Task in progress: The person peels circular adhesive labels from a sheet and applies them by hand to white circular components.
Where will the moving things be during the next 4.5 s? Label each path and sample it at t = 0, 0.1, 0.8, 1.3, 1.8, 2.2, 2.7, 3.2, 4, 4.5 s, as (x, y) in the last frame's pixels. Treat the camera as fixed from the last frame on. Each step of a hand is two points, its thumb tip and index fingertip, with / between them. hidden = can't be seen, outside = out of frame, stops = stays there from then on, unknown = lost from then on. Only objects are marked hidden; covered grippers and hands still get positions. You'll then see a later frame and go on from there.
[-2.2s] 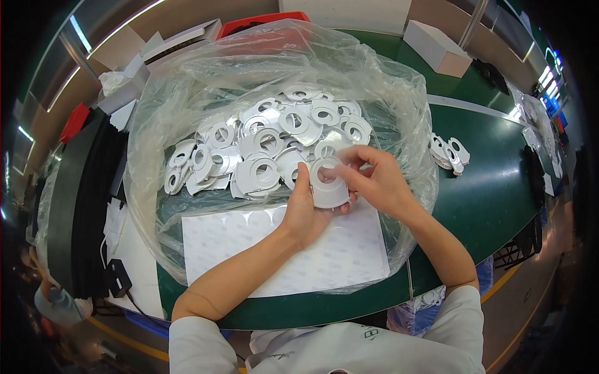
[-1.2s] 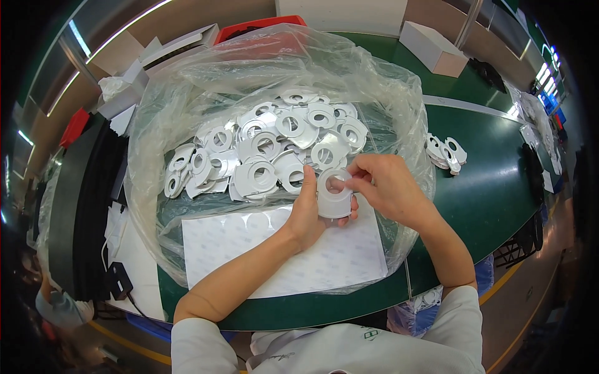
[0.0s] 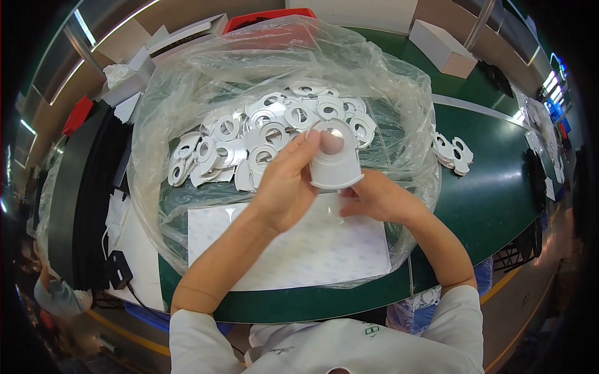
white circular component: (334, 155) (333, 160) (319, 167) (320, 166) (325, 171) (325, 171) (325, 171) (324, 171) (337, 182) (444, 135)
translucent circular label: hidden hidden hidden (336, 204) (330, 157) (325, 161) (324, 162) (323, 162) (338, 174) (446, 128)
left hand: (311, 132)/(329, 149) (299, 139)/(332, 150) (296, 149)/(327, 154) (294, 149)/(328, 150) (296, 149)/(332, 159) (296, 149)/(332, 160) (296, 147)/(332, 161) (291, 148)/(333, 158) (302, 149)/(353, 174) (305, 157)/(275, 154)
right hand: (345, 212)/(350, 197) (346, 215)/(348, 198) (351, 213)/(349, 203) (346, 224)/(349, 217) (341, 158)/(339, 159) (337, 161)/(335, 162) (336, 162)/(335, 163) (341, 160)/(343, 145) (351, 176)/(360, 166) (458, 117)/(459, 115)

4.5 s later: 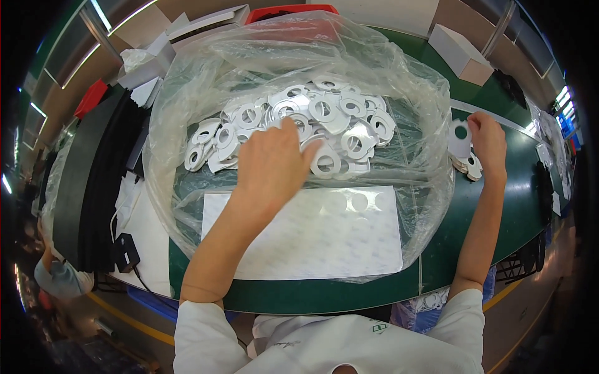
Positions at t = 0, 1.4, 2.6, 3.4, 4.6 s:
white circular component: hidden (345, 169) (348, 171) (347, 171) (356, 178)
translucent circular label: hidden (328, 283) (348, 161) (346, 163) (354, 169)
left hand: (324, 150)/(294, 146) (319, 147)/(356, 154) (323, 148)/(358, 157) (322, 149)/(356, 157) (327, 148)/(371, 168)
right hand: (473, 122)/(473, 119) (354, 269)/(346, 261) (356, 163)/(366, 157) (359, 167)/(364, 161) (359, 162)/(370, 164)

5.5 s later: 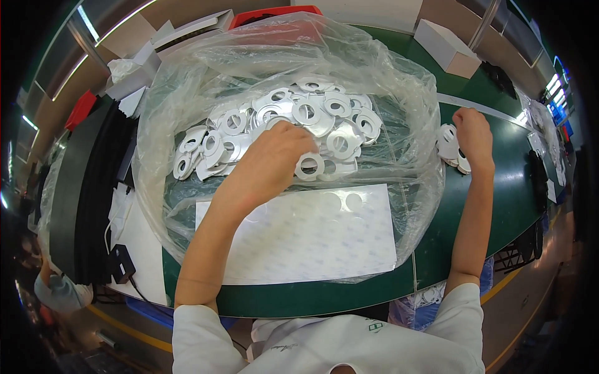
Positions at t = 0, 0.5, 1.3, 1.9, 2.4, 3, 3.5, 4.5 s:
white circular component: hidden (318, 133) (332, 171) stops
left hand: (296, 161)/(311, 152) (321, 154)/(316, 150) (310, 150)/(347, 157) (309, 150)/(344, 159) (310, 149)/(349, 157) (311, 148)/(349, 156) (306, 151)/(346, 158) (301, 152)/(340, 155)
right hand: (457, 117)/(460, 115) (340, 259)/(334, 241) (337, 255)/(334, 244) (335, 295)/(333, 289) (343, 251)/(330, 240) (337, 330)/(334, 322) (346, 167)/(354, 156) (350, 166)/(348, 154)

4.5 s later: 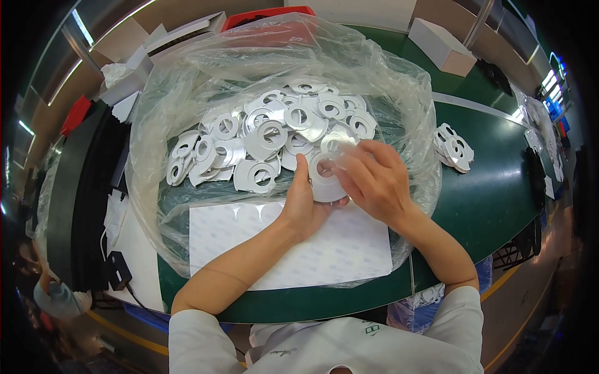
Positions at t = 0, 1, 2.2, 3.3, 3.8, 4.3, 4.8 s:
white circular component: (327, 177) (336, 186) (453, 182) stops
white circular component: (267, 139) (267, 139) (313, 146) (320, 169) stops
translucent circular label: (327, 167) (337, 177) hidden hidden hidden hidden hidden
translucent circular label: hidden hidden hidden (331, 171) (319, 160) stops
left hand: (296, 154)/(336, 157) (304, 153)/(355, 174) (305, 125)/(333, 120) (290, 148)/(330, 150) stops
right hand: (347, 169)/(345, 157) (353, 179)/(357, 170) (335, 216)/(336, 198) (344, 177)/(345, 156) (332, 160)/(338, 153) (332, 160)/(339, 155) (330, 164)/(338, 158)

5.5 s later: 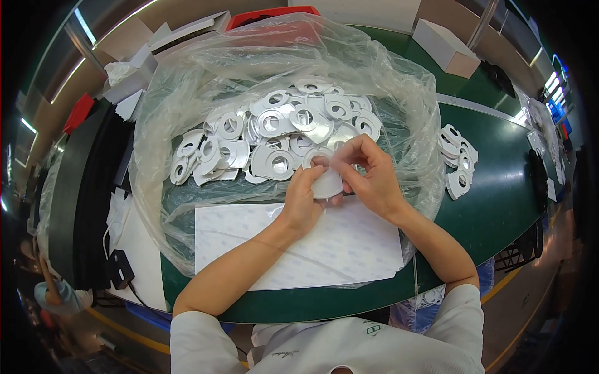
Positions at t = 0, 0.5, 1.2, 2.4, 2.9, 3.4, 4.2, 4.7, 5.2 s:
white circular component: (323, 173) (322, 172) (342, 185) (335, 180) (356, 150) (392, 149) (444, 148) stops
white circular component: (274, 164) (274, 164) (274, 164) (274, 164) (274, 164) (275, 168) (322, 171) stops
translucent circular label: (320, 164) (319, 163) (341, 175) (333, 171) (355, 142) hidden hidden hidden hidden
left hand: (322, 167)/(329, 164) (321, 169)/(331, 162) (307, 157)/(358, 180) (303, 155)/(350, 169) (330, 146)/(342, 153) (274, 171)/(274, 153) (294, 150)/(332, 147) (295, 149)/(335, 152) (296, 151)/(334, 154)
right hand: (335, 167)/(343, 162) (348, 157)/(345, 140) (343, 171)/(364, 168) (348, 178)/(354, 168) (367, 134)/(366, 134) (378, 157)/(380, 142) (335, 254)/(335, 237) (352, 237)/(348, 218) (339, 227)/(329, 212)

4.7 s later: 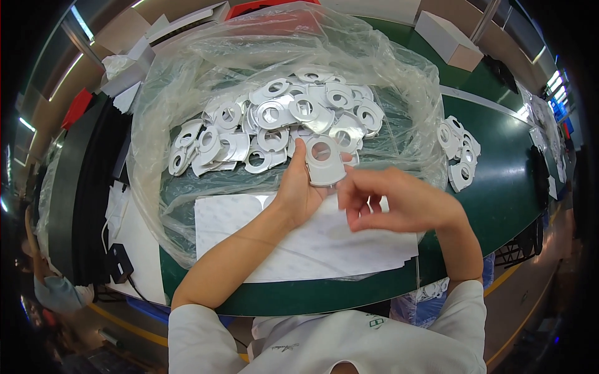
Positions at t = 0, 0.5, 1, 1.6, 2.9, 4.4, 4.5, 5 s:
white circular component: (324, 160) (324, 160) (327, 158) (329, 164) (328, 163) (359, 139) (413, 115) (449, 151)
translucent circular label: hidden hidden hidden (331, 152) (326, 155) (363, 131) (414, 107) hidden
left hand: (297, 139)/(338, 142) (298, 141)/(337, 144) (297, 137)/(338, 142) (300, 139)/(340, 149) (300, 139)/(332, 155) (311, 131)/(352, 144) (325, 120)/(338, 119) (273, 123)/(259, 105)
right hand: (356, 228)/(352, 209) (341, 219)/(332, 203) (338, 299)/(334, 294) (347, 155)/(359, 142) (348, 170)/(344, 160) (379, 124)/(380, 122) (428, 100)/(427, 99) (345, 226)/(342, 213)

